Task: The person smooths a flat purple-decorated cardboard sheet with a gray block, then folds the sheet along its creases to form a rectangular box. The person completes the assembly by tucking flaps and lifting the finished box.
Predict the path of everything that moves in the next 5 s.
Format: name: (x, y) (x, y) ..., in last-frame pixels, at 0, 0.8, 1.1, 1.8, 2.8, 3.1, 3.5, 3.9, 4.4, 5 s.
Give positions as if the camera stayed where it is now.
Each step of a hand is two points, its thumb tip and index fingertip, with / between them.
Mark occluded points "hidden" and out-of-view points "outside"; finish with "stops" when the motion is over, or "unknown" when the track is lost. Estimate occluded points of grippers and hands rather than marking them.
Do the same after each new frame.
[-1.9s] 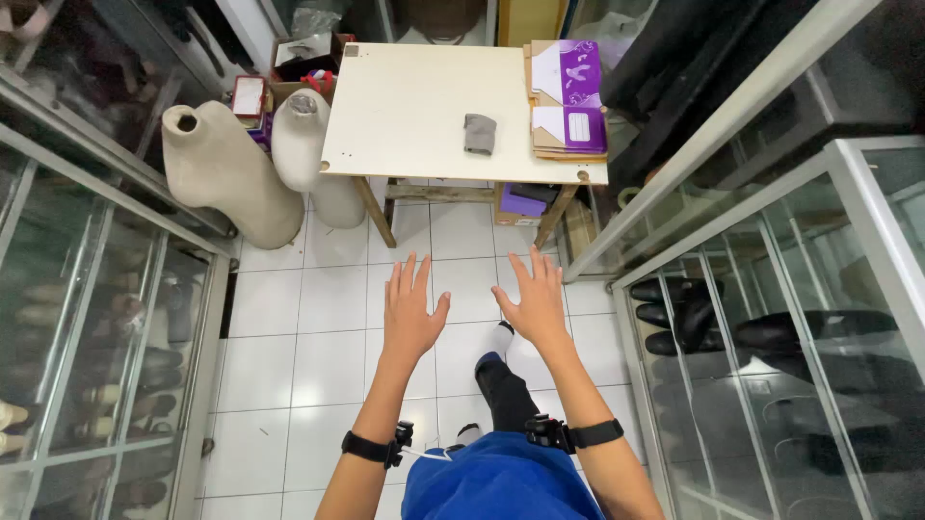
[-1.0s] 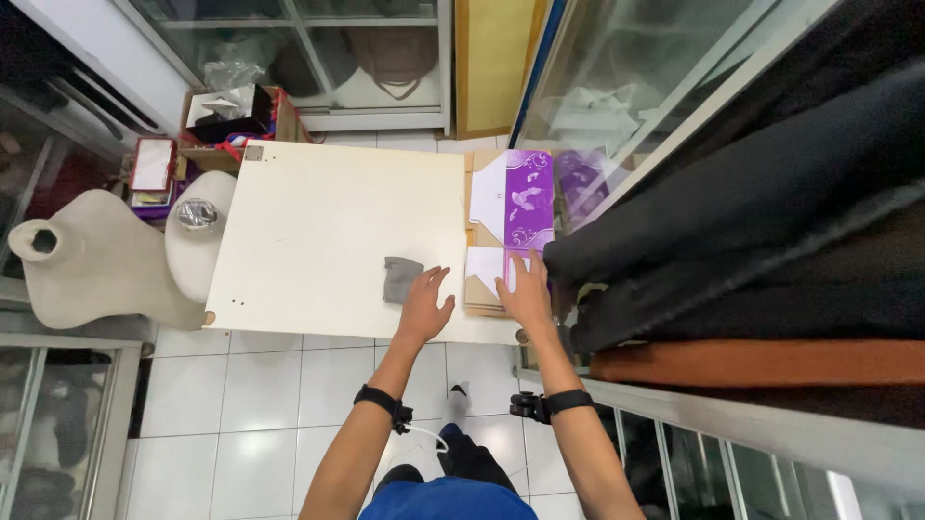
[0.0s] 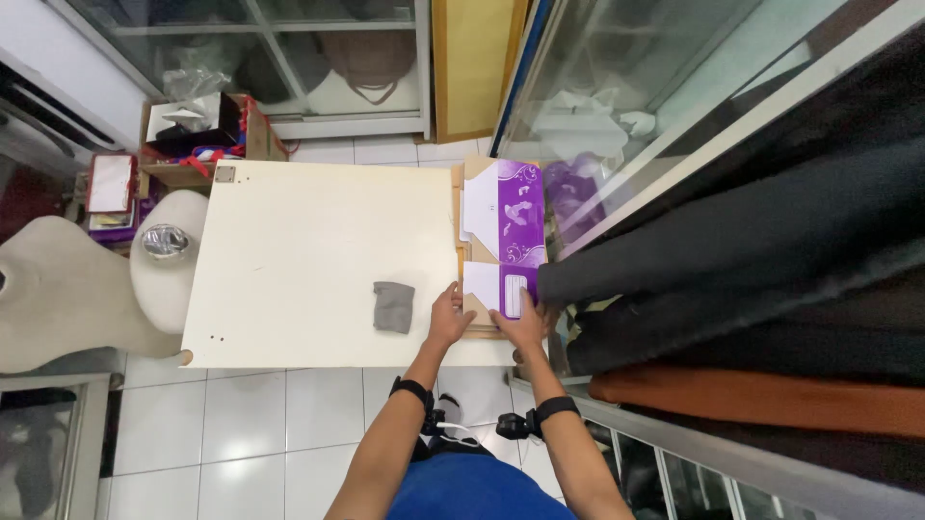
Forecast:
purple-decorated flat cardboard box sheet: (509, 246) (476, 233) (377, 218) (296, 246) (314, 238) stops
purple-decorated flat cardboard box sheet: hidden (485, 266) (485, 266) (485, 266) (486, 270) (514, 252) (519, 251) (517, 246) (498, 240) (515, 238)
left hand: (475, 313)/(455, 281) (410, 282)/(409, 260) (321, 281)/(320, 259) (251, 303)/(231, 281) (430, 319)/(411, 290) (470, 312)/(449, 281) (484, 331)/(475, 303) (488, 323)/(461, 294) (478, 311)/(456, 289) (471, 317)/(450, 284)
right hand: (491, 312)/(523, 286) (463, 295)/(495, 284) (386, 285)/(411, 271) (337, 319)/(354, 297) (471, 326)/(491, 311) (498, 313)/(521, 298) (524, 321)/(566, 294) (514, 322)/(555, 291) (505, 309)/(526, 288) (501, 305)/(522, 284)

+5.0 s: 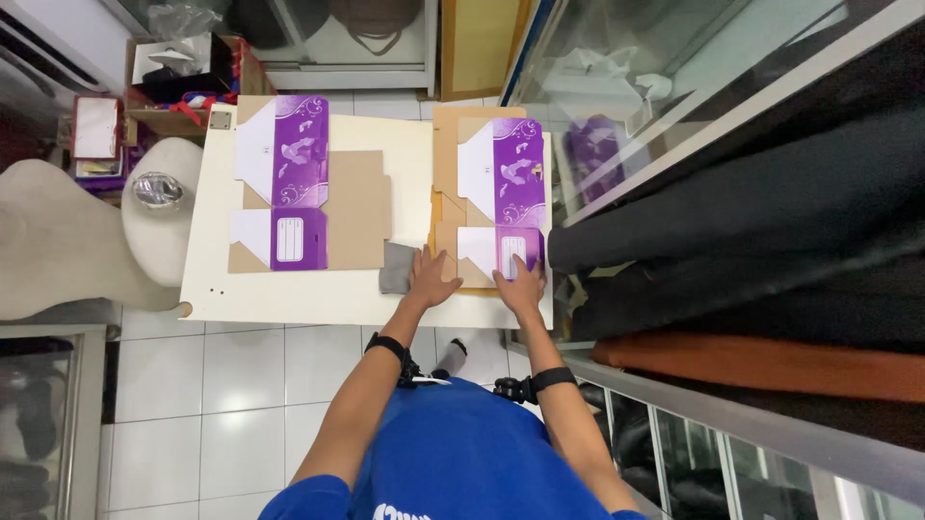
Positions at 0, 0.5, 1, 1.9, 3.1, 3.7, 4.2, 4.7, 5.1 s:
gray cloth block: (397, 269) (408, 276) (415, 273) (333, 212) (345, 158) (351, 216) (348, 165) (344, 194) (344, 189)
left hand: (462, 284)/(443, 250) (363, 271)/(345, 243) (309, 263)/(301, 234) (296, 240)/(293, 210) (301, 196)/(300, 172) (303, 197)/(289, 170) (301, 199)/(293, 172) stops
right hand: (493, 273)/(515, 253) (408, 275)/(422, 246) (403, 289)/(417, 262) (314, 235)/(343, 203) (320, 162)/(330, 137) (325, 225)/(333, 198) (321, 169)/(331, 144) (317, 200)/(324, 174) (317, 195)/(327, 169)

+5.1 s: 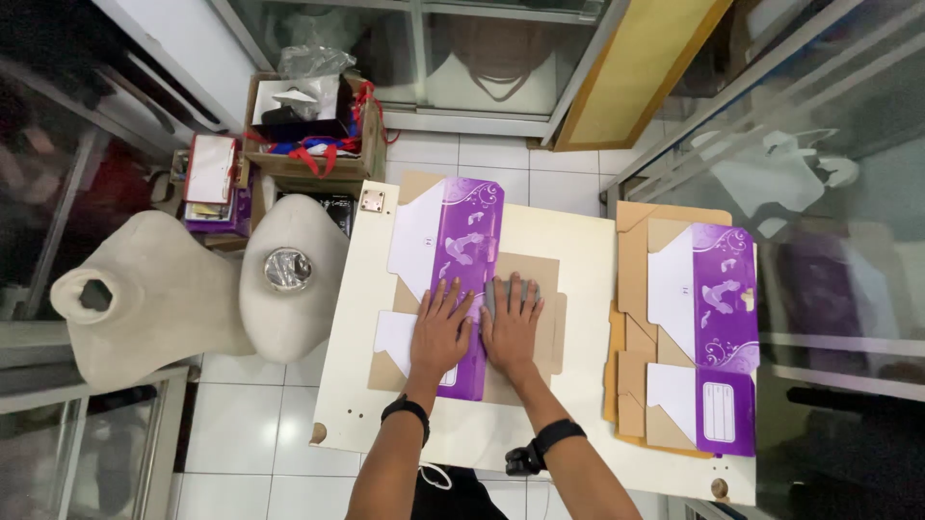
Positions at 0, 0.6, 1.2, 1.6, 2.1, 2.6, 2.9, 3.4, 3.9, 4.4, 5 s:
gray cloth block: (510, 298) (516, 260) (515, 290) (517, 292) (514, 310) (520, 264) (557, 274) (550, 340) (554, 256) (498, 347) (508, 258)
right hand: (484, 309)/(498, 277) (488, 270)/(505, 239) (486, 299)/(503, 268) (488, 303)/(504, 271) (486, 320)/(502, 289) (495, 273)/(509, 240) (531, 280)/(546, 249) (520, 349)/(538, 318) (525, 261)/(544, 233) (470, 361)/(483, 325) (479, 264)/(493, 233)

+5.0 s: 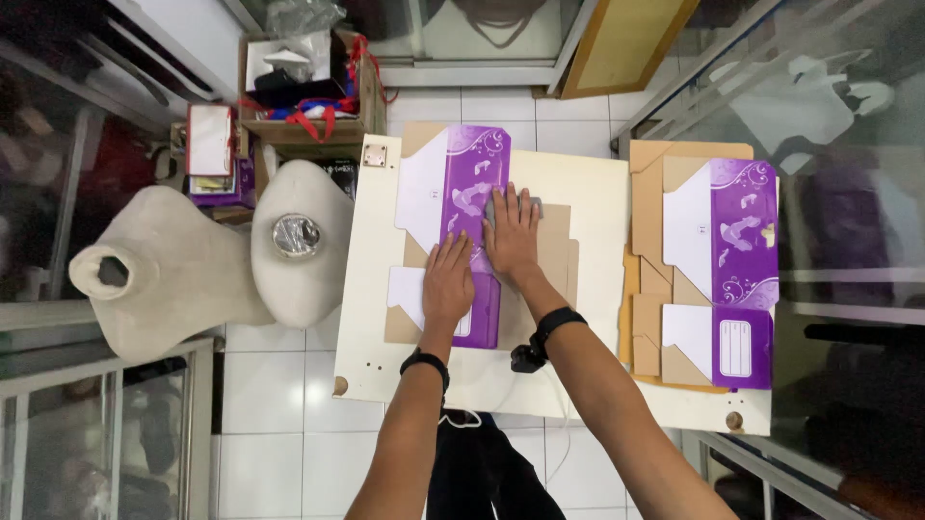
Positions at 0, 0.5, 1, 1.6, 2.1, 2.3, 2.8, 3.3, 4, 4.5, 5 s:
gray cloth block: (513, 212) (508, 310) (512, 309) (518, 225) (520, 270) (518, 318) (578, 327) (527, 336) (555, 327) (556, 256) (555, 195)
left hand: (464, 265)/(468, 238) (466, 269)/(466, 250) (468, 297)/(470, 265) (471, 299)/(471, 269) (473, 298)/(475, 268) (472, 296)/(475, 266) (470, 295)/(472, 266) (478, 296)/(474, 262) (482, 312)/(480, 235) (479, 331)/(475, 237) (480, 328)/(476, 231)
right hand: (484, 220)/(496, 187) (480, 321)/(495, 286) (484, 319)/(501, 285) (488, 232)/(506, 198) (488, 281)/(508, 248) (485, 329)/(505, 296) (544, 329)/(569, 302) (500, 348)/(512, 315) (527, 335)/(542, 304) (530, 265)/(540, 233) (527, 208)/(536, 176)

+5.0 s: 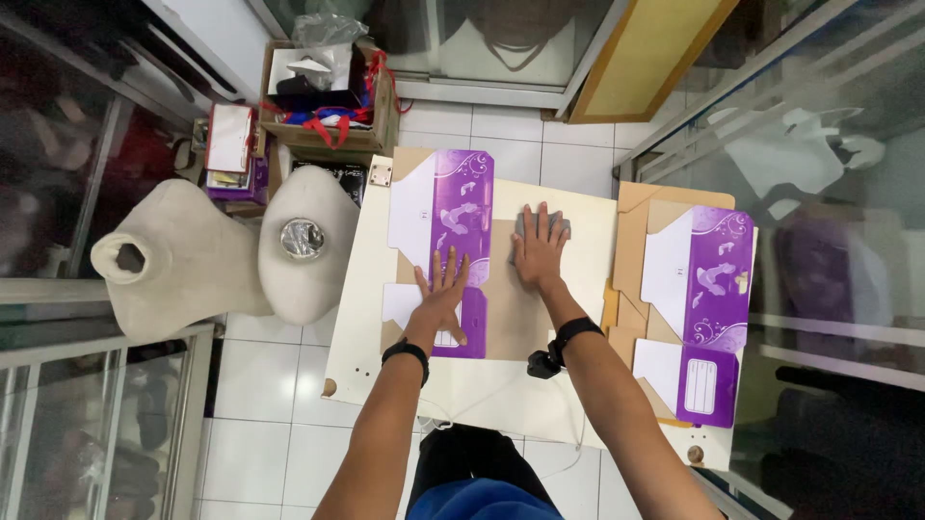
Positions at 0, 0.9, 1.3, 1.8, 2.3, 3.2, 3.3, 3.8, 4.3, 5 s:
gray cloth block: (542, 228) (507, 265) (504, 218) (494, 305) (492, 242) (493, 314) (491, 314) (479, 302) (507, 205) (475, 277)
left hand: (459, 348)/(464, 256) (461, 347)/(460, 257) (460, 349)/(458, 256) (457, 350)/(455, 258) (457, 352)/(455, 257) (455, 335)/(422, 248) (450, 328)/(417, 242) (426, 335)/(437, 237) (418, 333)/(437, 239) (420, 328)/(439, 237)
right hand: (514, 237)/(525, 208) (478, 276)/(483, 246) (477, 227)/(483, 197) (469, 321)/(473, 289) (464, 253)/(473, 222) (462, 319)/(477, 289) (461, 322)/(478, 291) (453, 315)/(465, 283) (479, 209)/(496, 181) (447, 284)/(462, 255)

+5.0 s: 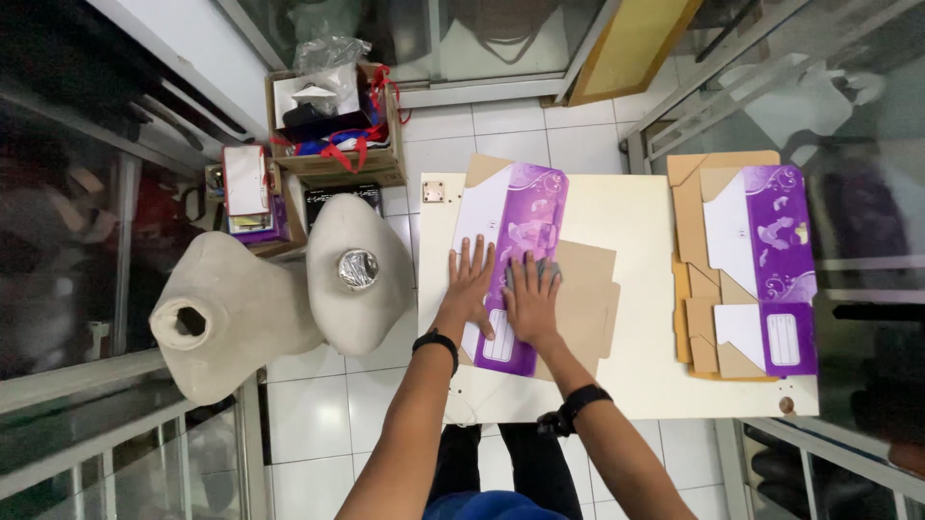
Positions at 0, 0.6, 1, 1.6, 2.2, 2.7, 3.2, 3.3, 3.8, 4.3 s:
gray cloth block: (532, 277) (542, 202) (540, 192) (531, 246) (520, 177) (514, 237) (515, 285) (515, 269) (522, 185) (505, 286)
left hand: (486, 338)/(489, 244) (482, 342)/(484, 245) (482, 342)/(483, 246) (484, 339)/(484, 244) (480, 339)/(483, 243) (486, 339)/(481, 247) (486, 339)/(479, 243) (489, 340)/(480, 243) (490, 341)/(484, 243) (506, 335)/(498, 244)
right hand: (505, 289)/(515, 258) (511, 210)/(529, 179) (511, 200)/(528, 169) (503, 256)/(514, 225) (492, 188)/(503, 155) (489, 251)/(496, 218) (497, 301)/(501, 264) (499, 279)/(506, 243) (504, 188)/(515, 158) (512, 287)/(510, 251)

